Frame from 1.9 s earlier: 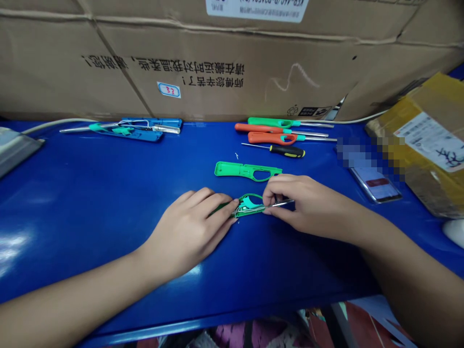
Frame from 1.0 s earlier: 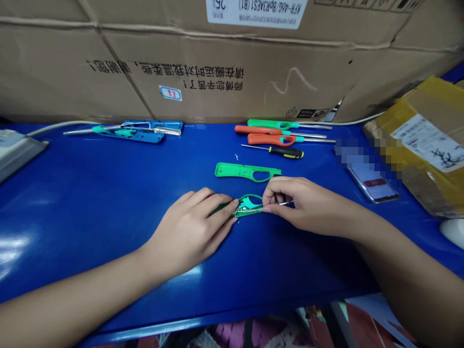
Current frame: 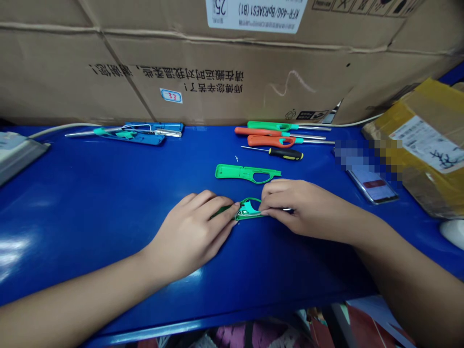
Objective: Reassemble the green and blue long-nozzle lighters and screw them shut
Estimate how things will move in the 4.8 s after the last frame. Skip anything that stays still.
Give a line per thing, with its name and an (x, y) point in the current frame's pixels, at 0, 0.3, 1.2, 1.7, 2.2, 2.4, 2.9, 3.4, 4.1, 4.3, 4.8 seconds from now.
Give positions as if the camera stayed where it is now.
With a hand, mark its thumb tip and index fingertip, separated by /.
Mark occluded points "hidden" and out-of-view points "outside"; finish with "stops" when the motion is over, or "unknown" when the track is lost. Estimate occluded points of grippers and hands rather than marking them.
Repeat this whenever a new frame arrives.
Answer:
green long-nozzle lighter body: (248, 210) (248, 210) (247, 210) (247, 208) (245, 207) (245, 204) (242, 202) (243, 202) stops
left hand: (233, 222)/(241, 208) (234, 222)/(241, 209) (233, 221)/(242, 204) (236, 219)/(243, 205) (236, 216)/(241, 202) (235, 215)/(241, 198) (231, 211)/(237, 198) (231, 214)/(241, 209) stops
right hand: (264, 209)/(269, 220) (265, 211)/(269, 224) (255, 210)/(258, 201) (251, 217)/(250, 212) (248, 215)/(244, 205) (249, 211)/(239, 197) (252, 205)/(253, 202) (252, 205)/(252, 209) (251, 206)/(251, 211) stops

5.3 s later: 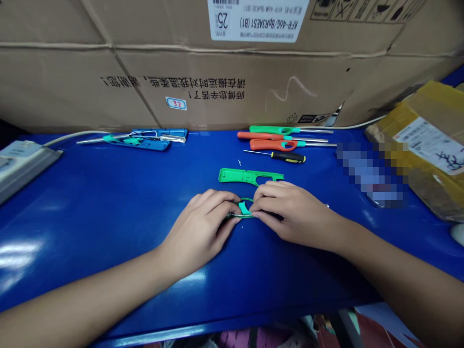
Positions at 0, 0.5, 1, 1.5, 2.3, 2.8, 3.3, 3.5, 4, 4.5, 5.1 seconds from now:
green long-nozzle lighter body: (244, 209) (246, 210) (247, 209) (248, 212) (250, 216) (251, 216) (243, 214) stops
left hand: (237, 218)/(240, 216) (238, 221)/(241, 217) (238, 220)/(240, 218) (240, 222)/(242, 220) (240, 228)/(252, 218) (240, 227)/(251, 215) (238, 222)/(247, 192) (240, 222)/(243, 191) (237, 222)/(246, 194) (232, 220)/(246, 197) (236, 226)/(251, 197)
right hand: (254, 212)/(253, 217) (256, 217)/(251, 213) (263, 211)/(262, 216) (260, 215)/(263, 218) (266, 219)/(262, 219) (262, 214)/(257, 216) (252, 215)/(252, 216) (249, 215)/(247, 209) (252, 214)/(243, 209) (251, 213)/(245, 212) (249, 210)/(248, 208)

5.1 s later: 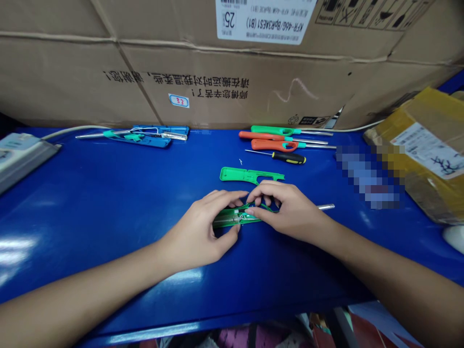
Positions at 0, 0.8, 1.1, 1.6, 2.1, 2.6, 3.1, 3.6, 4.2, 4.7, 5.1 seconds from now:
green long-nozzle lighter body: (245, 215) (244, 215) (246, 215) (255, 213) (259, 208) (259, 201) (250, 206) (250, 206) (246, 202) stops
green lighter casing half: (250, 175) (250, 175) (250, 175) (250, 175) (253, 176) (255, 175) (243, 179) (242, 196) stops
left hand: (237, 224)/(252, 196) (242, 222)/(255, 197) (241, 222)/(253, 196) (238, 225)/(259, 200) (236, 224)/(258, 215) (237, 211)/(258, 204) (222, 164)/(226, 168) (230, 215)/(232, 201) (218, 213)/(228, 195) stops
right hand: (250, 208)/(248, 206) (248, 206)/(249, 204) (252, 211)/(251, 204) (261, 192)/(266, 190) (264, 185)/(263, 173) (268, 177)/(270, 175) (276, 176)/(264, 175) (269, 189)/(257, 179) (263, 207)/(255, 192) (260, 206)/(251, 193) (259, 206)/(247, 192)

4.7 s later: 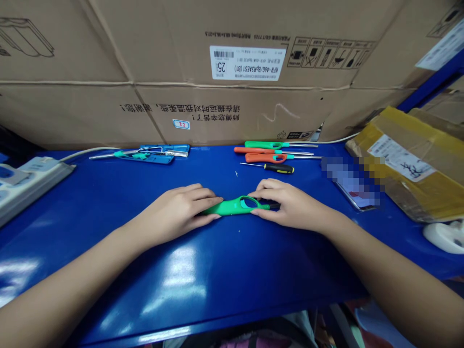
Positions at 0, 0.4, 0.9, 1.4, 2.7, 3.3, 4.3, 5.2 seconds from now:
right hand: (254, 213)/(246, 201) (254, 213)/(242, 200) (256, 210)/(246, 201) (255, 208)/(247, 200) (255, 208)/(244, 198) (255, 208)/(245, 195) (264, 204)/(263, 207) (277, 203)/(277, 206)

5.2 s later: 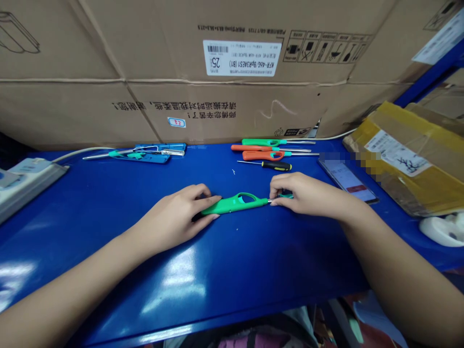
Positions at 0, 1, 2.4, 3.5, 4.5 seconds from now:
green long-nozzle lighter body: (239, 206) (238, 206) (236, 207) (236, 204) (241, 194)
green lighter casing half: (235, 203) (234, 203) (233, 206) (233, 203) (239, 193)
left hand: (216, 214)/(222, 200) (216, 213)/(223, 199) (224, 217)/(227, 208) (224, 213)/(229, 207) (222, 206)/(223, 196)
right hand: (275, 201)/(275, 204) (260, 205)/(261, 210) (244, 209)/(238, 201) (246, 207)/(243, 201) (264, 193)/(264, 192)

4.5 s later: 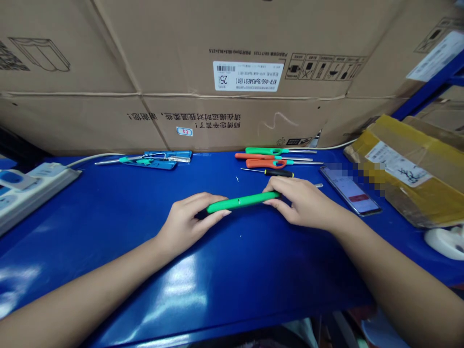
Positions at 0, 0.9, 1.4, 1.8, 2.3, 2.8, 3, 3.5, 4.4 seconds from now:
green long-nozzle lighter body: (245, 201) (245, 212) (242, 222) (244, 214) (247, 206) (249, 197) (249, 198) (250, 217) (234, 181)
green lighter casing half: (243, 200) (241, 212) (239, 221) (241, 213) (243, 205) (245, 196) (245, 196) (245, 222) (240, 185)
left hand: (227, 212)/(228, 203) (228, 225)/(235, 210) (235, 233)/(241, 219) (232, 227)/(239, 212) (228, 222)/(231, 207) (226, 209)/(231, 196) (225, 214)/(232, 197) (250, 252)/(253, 238) (233, 210)/(244, 219)
right hand: (267, 200)/(267, 200) (256, 217)/(247, 203) (248, 225)/(244, 218) (250, 218)/(244, 206) (264, 210)/(261, 205) (271, 197)/(266, 196) (273, 197)/(265, 192) (271, 196)/(253, 185) (252, 190)/(260, 209)

